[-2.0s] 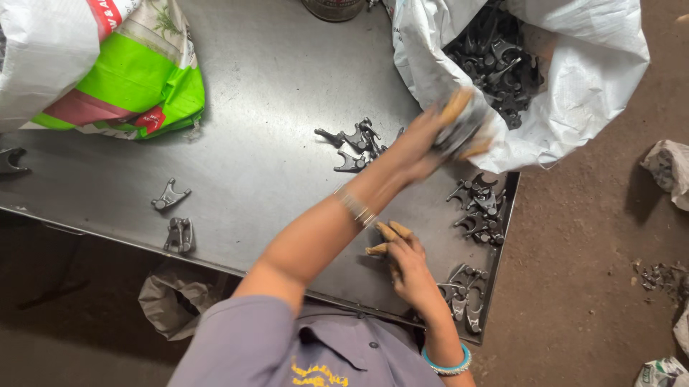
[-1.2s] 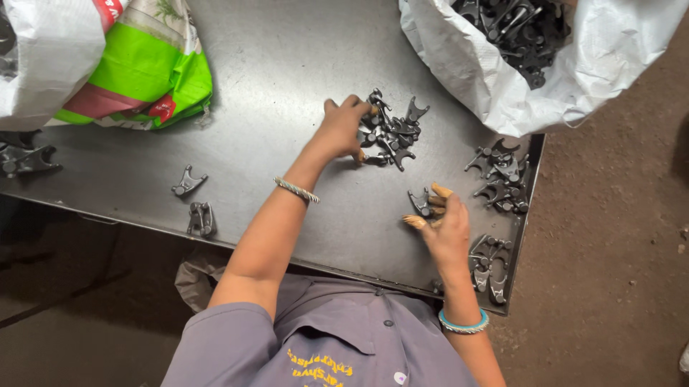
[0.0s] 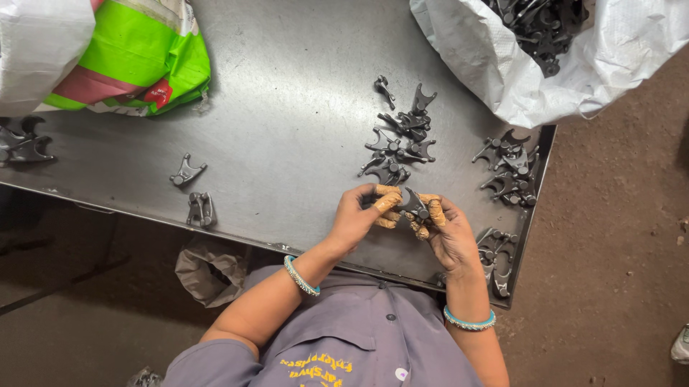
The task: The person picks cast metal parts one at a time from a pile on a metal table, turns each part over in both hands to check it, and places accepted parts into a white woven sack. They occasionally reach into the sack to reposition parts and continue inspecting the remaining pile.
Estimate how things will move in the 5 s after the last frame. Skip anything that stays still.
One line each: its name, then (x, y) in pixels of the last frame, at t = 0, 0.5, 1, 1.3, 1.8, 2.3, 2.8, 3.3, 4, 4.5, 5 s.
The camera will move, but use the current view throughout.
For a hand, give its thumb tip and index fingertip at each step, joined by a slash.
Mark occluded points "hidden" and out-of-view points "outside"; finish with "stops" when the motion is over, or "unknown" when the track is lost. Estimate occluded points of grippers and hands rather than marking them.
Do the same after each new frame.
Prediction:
cast metal fork: hidden (400, 180) (394, 205) (406, 201) (425, 204) (363, 210) hidden hidden hidden hidden hidden
cast metal fork: (382, 170) (382, 170) (382, 170) (385, 170) (397, 176) (393, 174) (412, 217) (432, 202) (384, 200) hidden hidden
cast metal fork: hidden hidden hidden hidden hidden hidden (394, 177) (394, 177) (394, 177) (401, 195) (406, 214)
handful of cast metal forks: hidden hidden hidden hidden hidden hidden (347, 203) (368, 208) (362, 207) (349, 197) (378, 221)
left hand: (390, 199)/(395, 193) (360, 175)/(363, 175) (372, 171)/(366, 147) (375, 176)/(369, 163) (375, 192)/(374, 177) (368, 178)/(386, 189) (365, 177)/(372, 172) (384, 187)/(392, 184) (368, 176)/(388, 188) (355, 172)/(368, 177) (392, 205)/(392, 207)
right hand: (431, 205)/(420, 198) (412, 198)/(409, 175) (393, 229)/(402, 199) (412, 214)/(422, 187) (448, 206)/(428, 201) (410, 196)/(408, 181) (415, 227)/(417, 195) (443, 210)/(440, 195) (412, 204)/(409, 188) (413, 209)/(420, 184) (416, 225)/(435, 201)

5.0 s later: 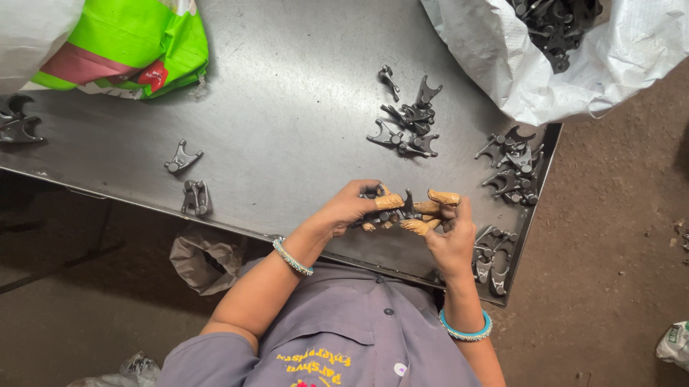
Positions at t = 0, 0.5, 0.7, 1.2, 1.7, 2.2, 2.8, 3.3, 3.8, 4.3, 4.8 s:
handful of cast metal forks: (377, 215) (352, 145) (354, 10) outside (357, 172) (365, 197) (364, 169) (369, 201) (360, 191) (357, 185) outside
cast metal fork: (422, 144) (422, 144) (412, 145) (413, 158) (419, 188) (423, 196) hidden hidden hidden hidden hidden
cast metal fork: hidden hidden hidden hidden (413, 146) (413, 146) (411, 152) (424, 196) (375, 181) hidden hidden
cast metal fork: (383, 135) (383, 135) (383, 135) (383, 135) (383, 135) (383, 135) (383, 135) (383, 135) (396, 160) (429, 179) (585, 28)
left hand: (392, 199)/(392, 201) (364, 117)/(369, 121) outside outside (370, 140)/(384, 149) (374, 172)/(391, 179) (376, 145)/(389, 131) (385, 178)/(397, 168) (360, 153)/(386, 170) (354, 148)/(383, 167) outside
right hand: (415, 220)/(436, 197) (400, 170)/(413, 147) (391, 165)/(406, 146) (400, 167)/(414, 149) (427, 198)/(434, 179) (439, 199)/(425, 188) (407, 164)/(417, 144) (431, 205)/(438, 185) (401, 175)/(404, 152) (447, 180)/(436, 171) (548, 58)/(574, 40)

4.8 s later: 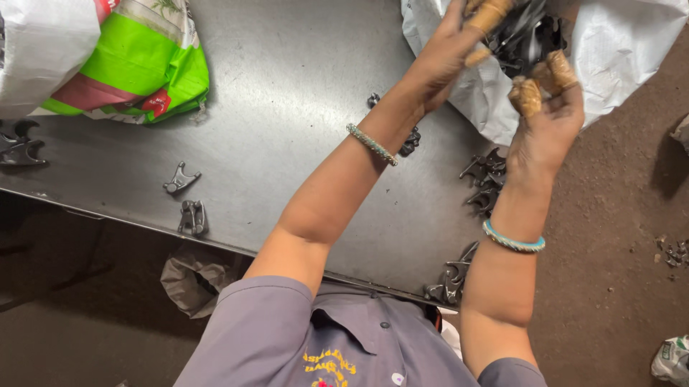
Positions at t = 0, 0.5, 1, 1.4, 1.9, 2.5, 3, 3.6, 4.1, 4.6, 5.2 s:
pile of cast metal forks: (407, 140) (404, 126) (379, 187) (378, 171) stops
cast metal fork: hidden (407, 158) (405, 212) (422, 214) (428, 216) (401, 219) (374, 213) hidden hidden hidden hidden
cast metal fork: hidden hidden hidden (401, 201) (401, 201) (401, 201) (401, 201) (402, 209) (416, 220) hidden hidden
cast metal fork: hidden hidden hidden (391, 184) (391, 184) (391, 184) (391, 184) (391, 184) (391, 184) (380, 184) (422, 208)
handful of cast metal forks: hidden hidden hidden hidden hidden hidden hidden (331, 187) (357, 214) (345, 197) (361, 211)
left hand: (487, 26)/outside (386, 155)/(414, 124) (365, 207)/(387, 183) (363, 204)/(361, 180) (374, 199)/(364, 164) (385, 223)/(385, 211) (362, 197)/(363, 191) (326, 167)/(327, 160) (363, 187)/(373, 187) (353, 173)/(362, 172) (374, 187)/(383, 188)
right hand: (520, 89)/(541, 73) (415, 171)/(412, 148) (399, 233)/(418, 213) (422, 224)/(436, 211) (422, 224)/(435, 206) (419, 220)/(406, 211) (403, 226)/(404, 214) (395, 216)/(410, 210) (441, 216)/(421, 219) (398, 200)/(394, 176) (437, 214)/(441, 194)

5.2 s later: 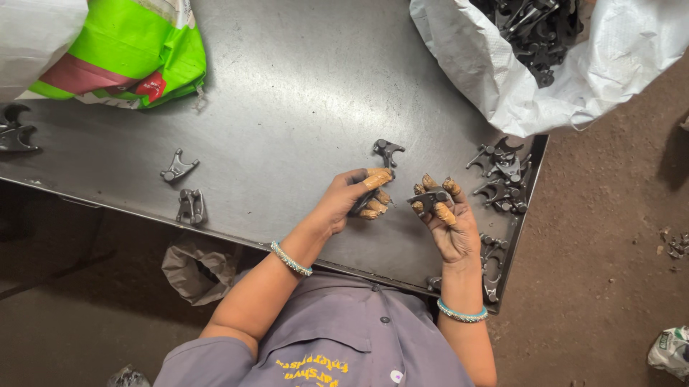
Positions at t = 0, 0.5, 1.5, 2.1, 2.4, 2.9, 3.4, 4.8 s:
cast metal fork: (430, 199) (410, 196) hidden hidden hidden hidden hidden hidden
handful of cast metal forks: (364, 201) (370, 210) (365, 189) (364, 203) (344, 200) (341, 195) (402, 151) hidden
cast metal fork: hidden (390, 166) (420, 188) (418, 195) hidden hidden hidden hidden
cast metal fork: (386, 149) (386, 149) (386, 149) (386, 149) (389, 180) (415, 196) (479, 178) hidden
left hand: (378, 177)/(387, 177) (379, 182)/(391, 185) (380, 161)/(386, 150) (371, 171)/(392, 178) (343, 165)/(372, 173) (341, 161)/(368, 166) (407, 109)/(424, 118) (185, 190)/(187, 145)
right hand: (442, 205)/(447, 184) (420, 199)/(419, 176) (437, 190)/(437, 170) (431, 196)/(419, 183) (388, 192)/(391, 164) (424, 201)/(429, 179) (470, 174)/(462, 154) (222, 219)/(184, 202)

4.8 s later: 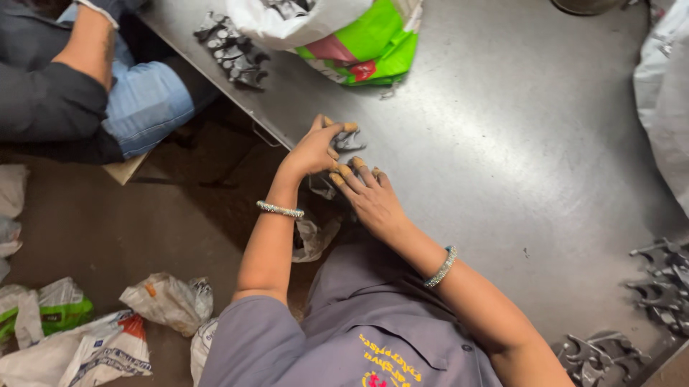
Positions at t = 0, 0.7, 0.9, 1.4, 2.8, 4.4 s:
cast metal fork: (347, 141) (483, 243) (483, 245) (511, 257) hidden hidden
cast metal fork: hidden (490, 219) (492, 223) (513, 229) (527, 230) (524, 258)
cast metal fork: hidden (526, 256) (526, 258) (540, 271) (526, 260) hidden
left hand: (338, 165)/(357, 129) (476, 225)/(497, 210) (468, 235)/(498, 208) (495, 255)/(512, 220) (505, 248)/(505, 246) unknown
right hand: (357, 200)/(337, 174) (529, 286)/(542, 268) (525, 277)/(553, 253) (533, 280)/(564, 265) (530, 284)/(535, 266) (545, 271)/(555, 251)

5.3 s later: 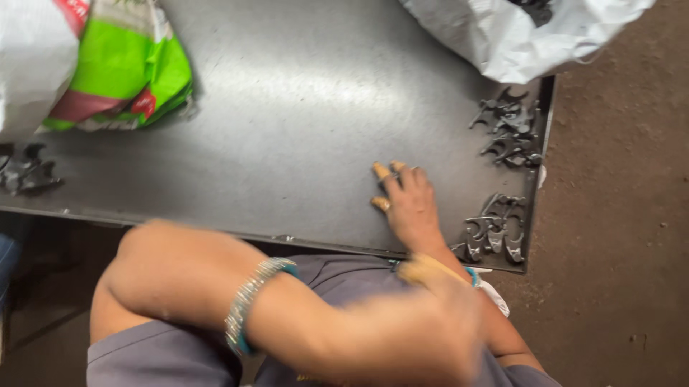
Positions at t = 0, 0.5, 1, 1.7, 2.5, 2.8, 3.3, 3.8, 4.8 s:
cast metal fork: (388, 179) (382, 179) (306, 195) (197, 319) hidden hidden hidden hidden hidden
cast metal fork: hidden (320, 194) (302, 195) (191, 323) hidden hidden hidden hidden hidden
heap of cast metal forks: (508, 129) (508, 129) (508, 129) (508, 129) (508, 129) (508, 129) (508, 129) (458, 135) (437, 122)
left hand: (433, 314)/(420, 307) (336, 188)/(337, 173) (273, 168)/(296, 162) (155, 315)/(174, 308) (125, 282)/(130, 282) (161, 213)/(155, 206) (375, 195)/(388, 177) (422, 161)/(455, 93) (405, 143)/(434, 92)
right hand: (382, 196)/(381, 170) (373, 186)/(373, 165) (314, 205)/(298, 185) (313, 202)/(303, 191) (336, 196)/(328, 184) (373, 188)/(371, 176) (467, 167)/(525, 120) (433, 166)/(470, 129) (411, 144)/(437, 115)

